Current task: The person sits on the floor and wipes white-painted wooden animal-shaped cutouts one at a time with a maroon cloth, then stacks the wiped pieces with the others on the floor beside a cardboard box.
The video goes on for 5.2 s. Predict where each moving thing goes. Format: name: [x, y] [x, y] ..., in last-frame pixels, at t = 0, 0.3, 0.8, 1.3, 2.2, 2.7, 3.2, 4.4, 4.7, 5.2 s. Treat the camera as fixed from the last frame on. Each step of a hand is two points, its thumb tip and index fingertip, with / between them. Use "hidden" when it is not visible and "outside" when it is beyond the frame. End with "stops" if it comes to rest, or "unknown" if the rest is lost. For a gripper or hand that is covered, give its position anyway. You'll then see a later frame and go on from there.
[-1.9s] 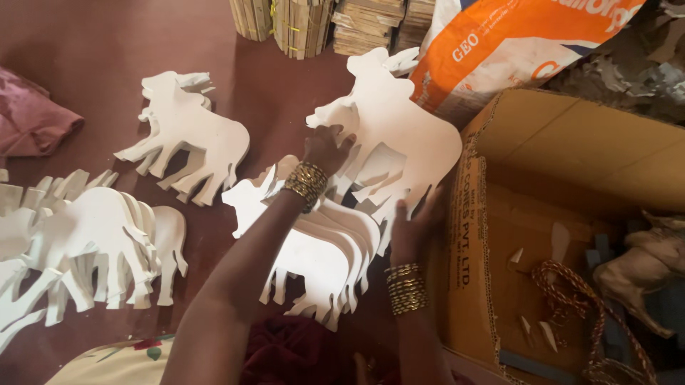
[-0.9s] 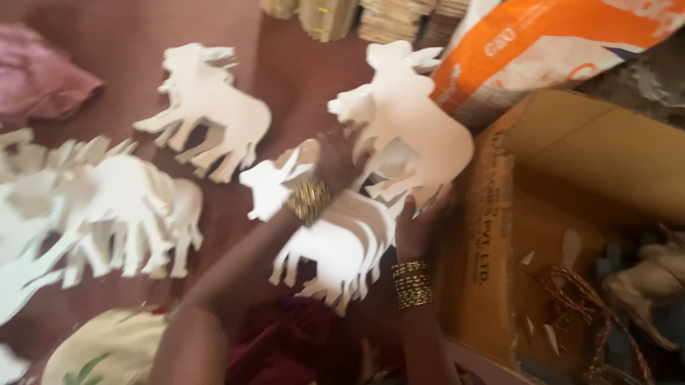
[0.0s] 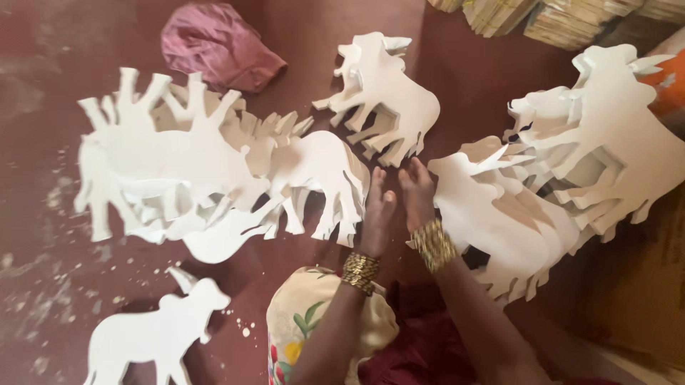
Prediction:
white wooden bull cutout: [396, 94] [398, 94] [412, 51] [467, 220] [371, 227] [427, 328] [415, 305] [458, 279] [450, 302] [480, 292]
maroon cloth: [423, 344] [423, 344] [423, 344] [423, 344] [506, 315] [504, 330] [485, 284] [491, 362] [486, 321] [485, 341]
left hand: [391, 193]/[377, 169] [384, 190]/[377, 169] [373, 186]/[376, 166] [372, 221]/[381, 192] [284, 262]/[285, 227] [351, 303]/[386, 261] [336, 296]/[366, 252] [374, 260]/[418, 234] [414, 280]/[445, 249] [434, 308]/[458, 271]
right hand: [403, 168]/[412, 157] [404, 152]/[403, 149] [430, 114]/[423, 118] [564, 255]/[549, 246] [521, 315]/[506, 287] [436, 291]/[468, 272] [449, 284]/[495, 262] [431, 361]/[455, 346] [457, 310]/[496, 287] [463, 332]/[469, 315]

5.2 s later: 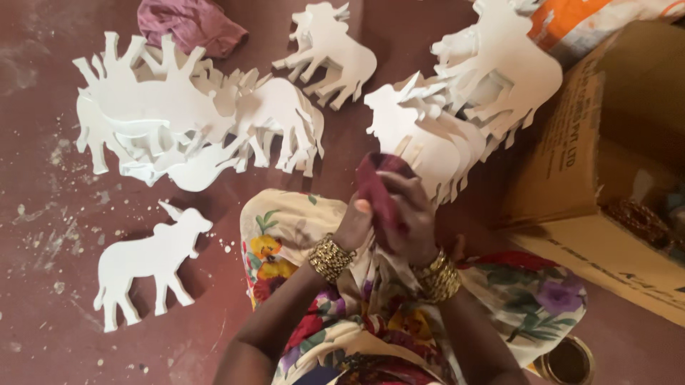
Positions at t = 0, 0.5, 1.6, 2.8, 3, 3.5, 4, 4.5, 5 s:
white wooden bull cutout: [391, 171] [361, 178] [383, 173] [347, 188] [349, 177] [348, 190] [376, 240] [395, 195] [384, 146]
maroon cloth: [385, 192] [406, 189] [430, 225] [433, 237] [435, 234] [481, 232] [387, 223] [391, 247] [390, 205]
left hand: [367, 199]/[393, 181] [304, 172]/[345, 155] [296, 134]/[305, 125] [321, 154]/[353, 142] [318, 141]/[344, 127] [342, 148]/[370, 145] [387, 183]/[419, 180] [379, 165]/[408, 169] [381, 146]/[389, 134]
right hand: [379, 200]/[381, 185] [401, 184]/[413, 167] [438, 197]/[446, 179] [447, 230]/[447, 211] [464, 234]/[459, 212] [507, 222]/[523, 205] [398, 221]/[405, 199] [379, 255]/[390, 232] [406, 210]/[416, 194]

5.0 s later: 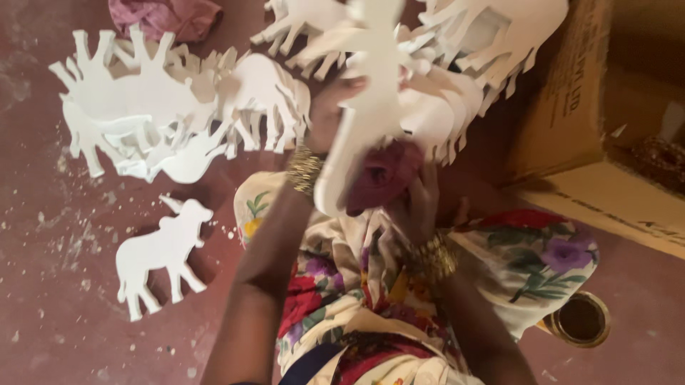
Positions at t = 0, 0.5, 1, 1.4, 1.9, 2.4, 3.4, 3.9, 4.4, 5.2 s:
white wooden bull cutout: [366, 112] [397, 174] [389, 121] [343, 80] [355, 125] [415, 92] outside outside stops
maroon cloth: [383, 174] [436, 143] [429, 131] [394, 204] [379, 186] stops
left hand: [367, 113]/[373, 98] [422, 158]/[436, 123] [393, 126]/[397, 99] [308, 53]/[325, 42] [310, 89]/[309, 66] [344, 64]/[355, 49] [439, 50]/[430, 55] [417, 73]/[419, 67] [306, 108]/[309, 97] [307, 103]/[313, 95]
right hand: [400, 177]/[408, 160] [449, 144]/[465, 124] [428, 141]/[433, 123] [360, 227]/[361, 208] [416, 196]/[435, 176] [469, 135]/[473, 123] [507, 72]/[512, 62] [470, 81]/[493, 57] [346, 108]/[349, 96] [333, 60]/[333, 64]

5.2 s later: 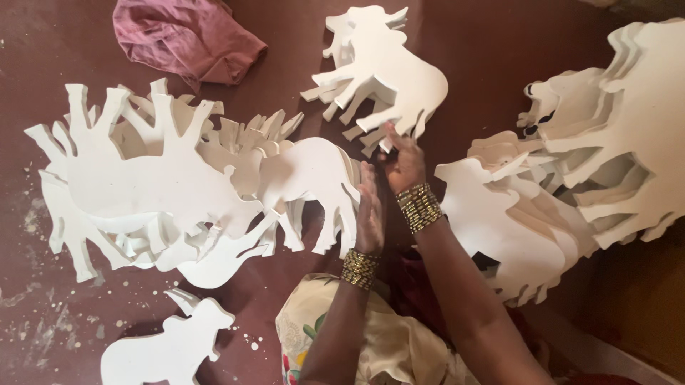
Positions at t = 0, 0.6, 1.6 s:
white wooden bull cutout: [396, 73] [431, 230] [378, 234]
maroon cloth: [423, 294] [423, 294] [470, 291]
left hand: [363, 187]/[363, 163] [329, 256]/[357, 205] [326, 240]/[319, 211]
right hand: [393, 126]/[390, 128] [523, 277]/[497, 271] [514, 276]/[505, 264]

